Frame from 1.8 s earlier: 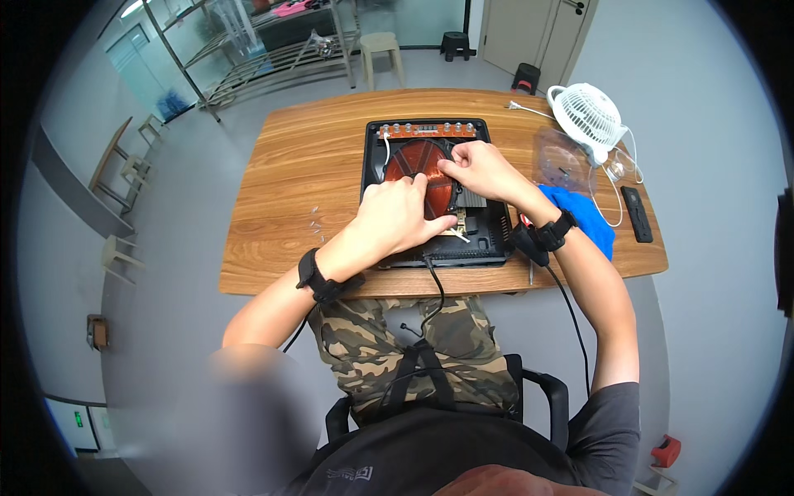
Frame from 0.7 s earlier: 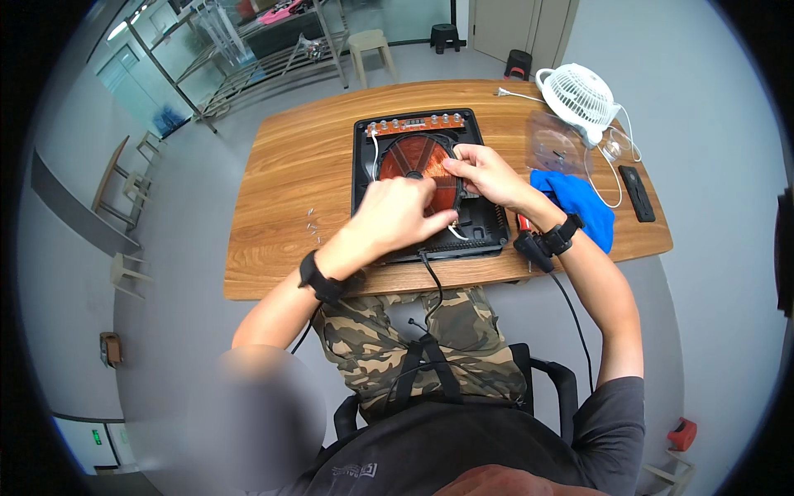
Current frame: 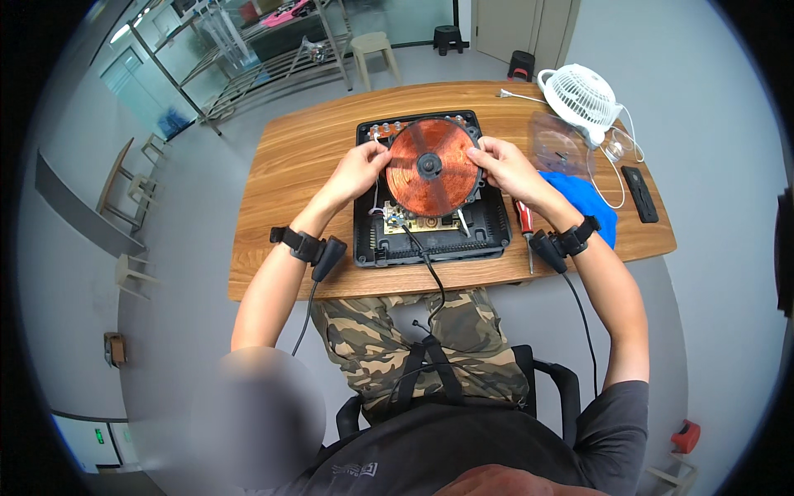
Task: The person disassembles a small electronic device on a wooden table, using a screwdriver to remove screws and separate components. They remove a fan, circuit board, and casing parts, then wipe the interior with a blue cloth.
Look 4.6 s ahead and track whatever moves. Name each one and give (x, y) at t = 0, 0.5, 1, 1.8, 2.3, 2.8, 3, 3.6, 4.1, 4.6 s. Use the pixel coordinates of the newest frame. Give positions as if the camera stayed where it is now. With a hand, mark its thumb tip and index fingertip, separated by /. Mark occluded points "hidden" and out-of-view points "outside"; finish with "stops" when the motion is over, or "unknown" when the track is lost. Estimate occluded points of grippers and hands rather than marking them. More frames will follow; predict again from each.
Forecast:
round copper induction coil: (432, 166) (477, 149) (476, 161) (475, 163) (479, 158) stops
red and white screwdriver: (526, 227) (526, 227) (526, 227) (526, 227) (523, 225) (549, 181) (465, 135) (365, 153) (371, 161) (371, 161)
left hand: (389, 155)/(388, 160) (442, 121)/(437, 125) (443, 139)/(435, 143) (424, 144)/(427, 145) (377, 162)/(376, 165) (387, 171)/(385, 172) (404, 162)/(406, 149) (385, 170)/(369, 166) (387, 182)/(376, 178) (390, 181)/(380, 175)
right hand: (467, 149)/(477, 166) (512, 155)/(513, 177) (508, 167)/(512, 191) (514, 167)/(518, 186) (509, 198)/(531, 192) (555, 135)/(565, 138) (483, 83)/(498, 82) (363, 140)/(378, 121) (361, 152)/(381, 136) (361, 152)/(380, 136)

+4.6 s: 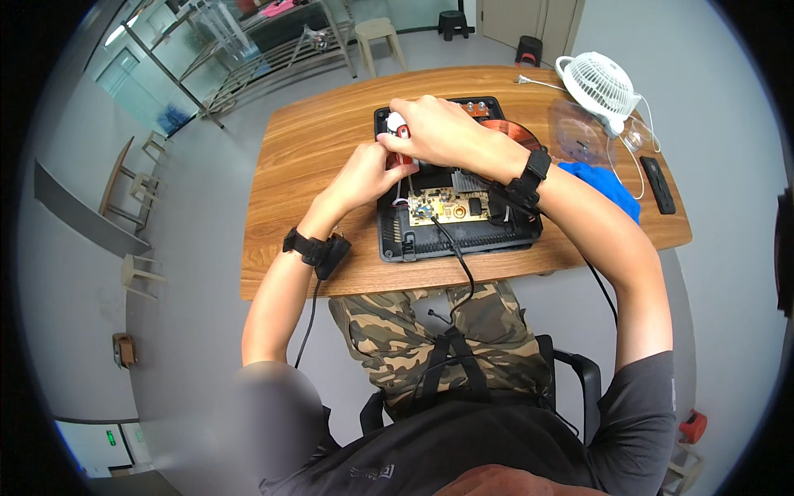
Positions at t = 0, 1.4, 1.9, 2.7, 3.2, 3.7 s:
red and white screwdriver: (402, 149) (396, 160) (395, 159) (382, 153) (382, 149) (381, 144)
left hand: (413, 169)/(402, 164) (413, 178)/(412, 169) (407, 171)/(398, 159) (405, 170)/(390, 161) stops
right hand: (384, 139)/(403, 122) (382, 151)/(392, 136) (361, 134)/(395, 127) (370, 143)/(387, 128) (372, 139)/(395, 121) (369, 139)/(393, 122)

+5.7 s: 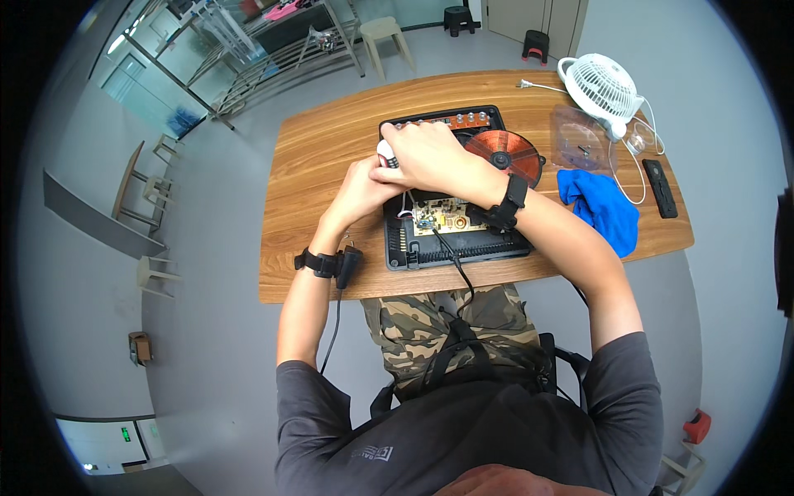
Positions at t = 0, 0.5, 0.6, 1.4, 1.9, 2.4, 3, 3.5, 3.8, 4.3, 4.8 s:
red and white screwdriver: (391, 164) (391, 164) (393, 163) (383, 163) (361, 160) (384, 165) (405, 179) (403, 193) (404, 194) (404, 193) (399, 196)
left hand: (407, 186)/(394, 176) (408, 185)/(393, 177) (411, 185)/(392, 177) (394, 205)/(391, 194) (361, 199)/(358, 197) (362, 212)/(362, 211) (397, 193)/(394, 191) (403, 218)/(395, 205) (401, 220)/(393, 209) (405, 220)/(398, 207) (410, 222)/(403, 207)
right hand: (387, 166)/(394, 139) (382, 173)/(396, 145) (381, 170)/(396, 144) (361, 154)/(384, 133) (341, 156)/(365, 133) (364, 159)/(384, 134) (388, 175)/(406, 150) (387, 204)/(404, 176) stops

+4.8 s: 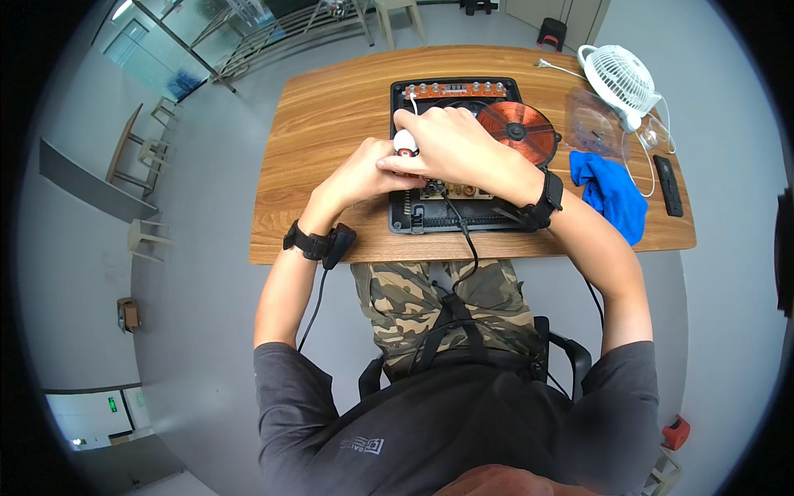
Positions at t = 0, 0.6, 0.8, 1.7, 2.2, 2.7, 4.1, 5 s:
left hand: (416, 183)/(409, 167) (417, 178)/(413, 160) (426, 175)/(415, 162) (415, 176)/(406, 162) (412, 176)/(408, 160) (418, 173)/(409, 166) (408, 168)/(407, 160) (413, 179)/(408, 162)

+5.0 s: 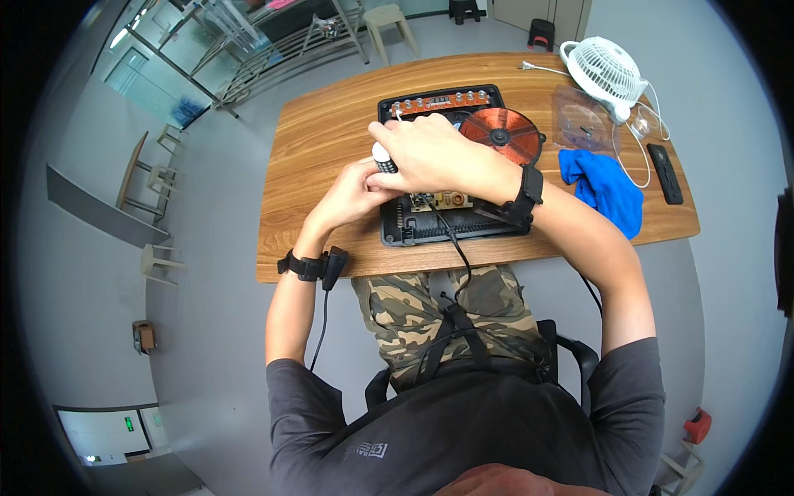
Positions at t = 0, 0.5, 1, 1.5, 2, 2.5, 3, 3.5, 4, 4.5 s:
red and white screwdriver: (387, 165) (383, 167) (385, 169) (379, 162) (371, 163) (393, 129) (462, 97) (447, 108) (568, 121) (563, 199)
left hand: (400, 194)/(394, 178) (400, 188)/(388, 172) (400, 207)/(398, 197) (391, 207)/(386, 200) (384, 200)/(379, 199) (344, 191)/(344, 190) (347, 182)/(347, 185) (361, 157)/(356, 148) (543, 121)/(549, 108) (557, 183)/(553, 179)
right hand: (376, 177)/(389, 141) (381, 171)/(388, 145) (376, 158)/(387, 129) (371, 155)/(383, 125) (365, 155)/(376, 123) (390, 108)/(414, 94) (465, 75)/(491, 74) (454, 83)/(479, 79) (571, 125)/(592, 124) (555, 202)/(567, 196)

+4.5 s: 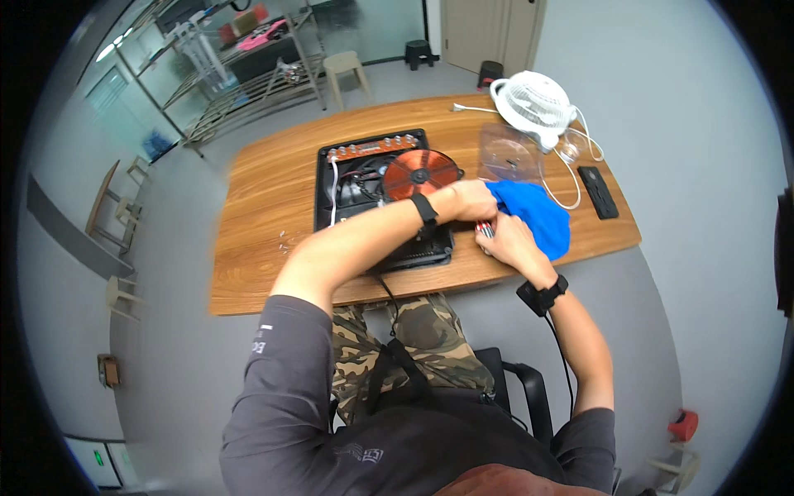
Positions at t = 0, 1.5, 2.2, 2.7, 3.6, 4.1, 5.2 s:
red and white screwdriver: (485, 228) (471, 210) stops
left hand: (481, 214)/(478, 211) (339, 231)/(336, 230) (339, 230)/(338, 229) (338, 230)/(339, 228) (331, 226)/(330, 221) (337, 237)/(335, 232) (336, 233)/(335, 230)
right hand: (478, 231)/(492, 225) (363, 238)/(352, 225) (363, 252)/(354, 228) (362, 251)/(355, 229) (363, 251)/(352, 226) (361, 250)/(355, 228) (359, 235)/(356, 226)

